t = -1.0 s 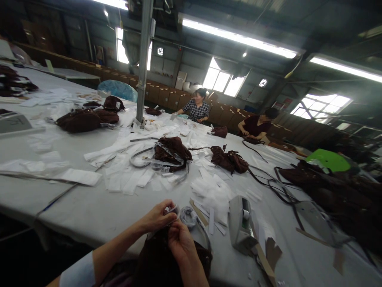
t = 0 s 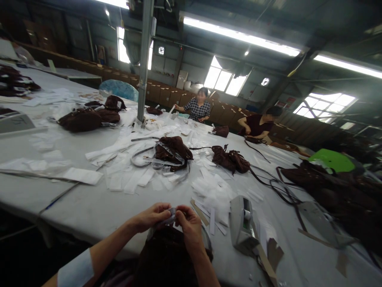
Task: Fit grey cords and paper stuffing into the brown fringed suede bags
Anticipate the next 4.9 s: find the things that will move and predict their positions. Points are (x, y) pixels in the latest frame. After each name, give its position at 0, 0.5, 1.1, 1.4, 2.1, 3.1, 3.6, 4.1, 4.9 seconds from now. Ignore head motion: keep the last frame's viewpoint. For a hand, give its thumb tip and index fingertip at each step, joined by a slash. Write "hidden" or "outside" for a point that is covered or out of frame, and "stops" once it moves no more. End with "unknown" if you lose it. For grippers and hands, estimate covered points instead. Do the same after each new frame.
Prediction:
coiled grey wrapped strap: (171, 214) (171, 220) (175, 227) (175, 229) (164, 206) (164, 206) (161, 203) (163, 203) (169, 206)
small cardboard strip: hidden hidden hidden hidden (197, 207) (201, 195) (183, 197) (167, 207) (165, 203)
left hand: (172, 212)/(173, 217) (176, 214)/(171, 222) (176, 224)/(174, 229) (174, 228)/(170, 231) (166, 202)/(169, 205) (165, 200)/(167, 208) (161, 195)/(164, 203) (163, 197)/(165, 203) (168, 204)/(162, 200)
right hand: (177, 211)/(177, 210) (174, 221)/(169, 211) (173, 232)/(170, 222) (174, 235)/(170, 226) (202, 203)/(201, 207) (205, 197)/(204, 199) (189, 197)/(187, 198) (173, 211)/(169, 215) (171, 210)/(177, 204)

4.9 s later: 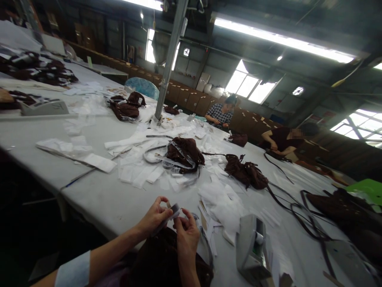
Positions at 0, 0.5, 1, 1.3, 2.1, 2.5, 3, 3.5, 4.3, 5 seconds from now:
coiled grey wrapped strap: (174, 210) (172, 209) (172, 210) (175, 212) (176, 220) (176, 220) hidden hidden (173, 218) (172, 214)
small cardboard strip: (171, 206) (167, 203) (167, 203) (170, 207) (175, 211) (176, 215) hidden hidden hidden hidden
left hand: (173, 208)/(167, 202) (172, 207)/(172, 210) (174, 207)/(172, 210) (177, 214)/(170, 216) unknown
right hand: (176, 215)/(182, 209) (174, 212)/(183, 204) (173, 226)/(174, 217) (179, 219)/(172, 215) (178, 215)/(176, 216) (181, 215)/(177, 206) (181, 219)/(180, 220) (182, 224)/(180, 226) (181, 228)/(174, 212) (266, 264)/(264, 272)

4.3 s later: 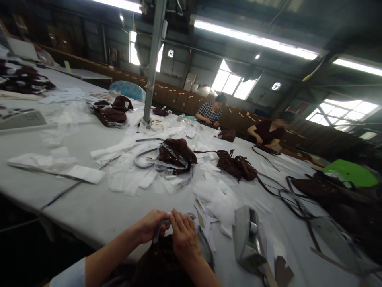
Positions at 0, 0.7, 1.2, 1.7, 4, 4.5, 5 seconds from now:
coiled grey wrapped strap: (167, 221) (165, 217) (166, 216) (170, 211) (160, 209) stops
piece of clear tape: hidden hidden (261, 252) (238, 263) hidden (163, 217) (161, 214)
left hand: (170, 215)/(167, 220) (165, 216)/(163, 225) (164, 217)/(162, 225) (167, 212)/(164, 218) (157, 207)/(158, 216) (159, 208)/(159, 215) (160, 211)/(160, 217)
right hand: (175, 229)/(167, 215) (258, 249)/(257, 256) (264, 257)/(262, 260) (232, 254)/(231, 261) unknown

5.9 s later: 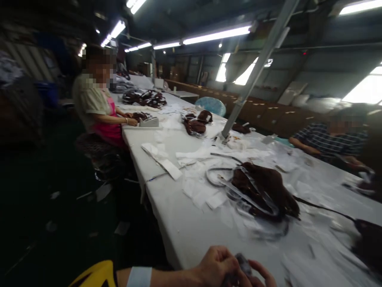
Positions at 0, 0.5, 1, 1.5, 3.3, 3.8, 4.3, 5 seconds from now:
coiled grey wrapped strap: (243, 265) (234, 243) (255, 253) (272, 236) (295, 240) (267, 216) (250, 202) (259, 221)
left hand: (238, 257)/(232, 264) (235, 244)/(234, 256) (251, 247)/(250, 262) (261, 240)/(255, 249) (287, 243)/(282, 256) unknown

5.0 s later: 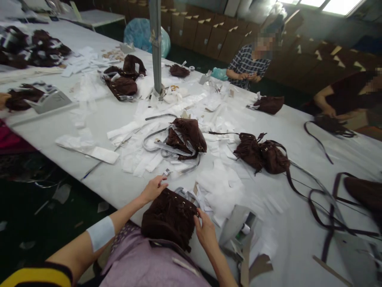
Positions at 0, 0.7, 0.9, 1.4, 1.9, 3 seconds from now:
brown suede bag: (170, 219) (175, 220) (171, 222) (177, 220) (186, 217) (187, 222)
coiled grey wrapped strap: (165, 175) (173, 181) stops
left hand: (165, 181)/(164, 179) (171, 216)/(176, 218) (179, 195)/(181, 194) (189, 208)/(183, 212) (190, 202)/(187, 208) (191, 210)/(187, 216)
right hand: (196, 217)/(195, 209) (195, 215)/(188, 211) (193, 216)/(186, 214) (201, 228)/(196, 226) (204, 211)/(206, 200) (193, 211)/(190, 207)

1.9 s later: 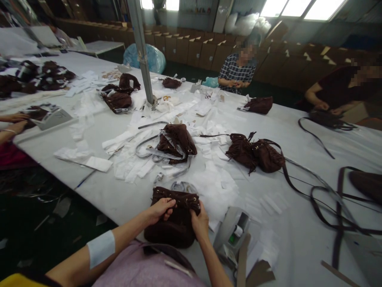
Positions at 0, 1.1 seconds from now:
left hand: (176, 201)/(174, 208) (179, 210)/(175, 217)
right hand: (192, 211)/(195, 200) (182, 211)/(180, 208)

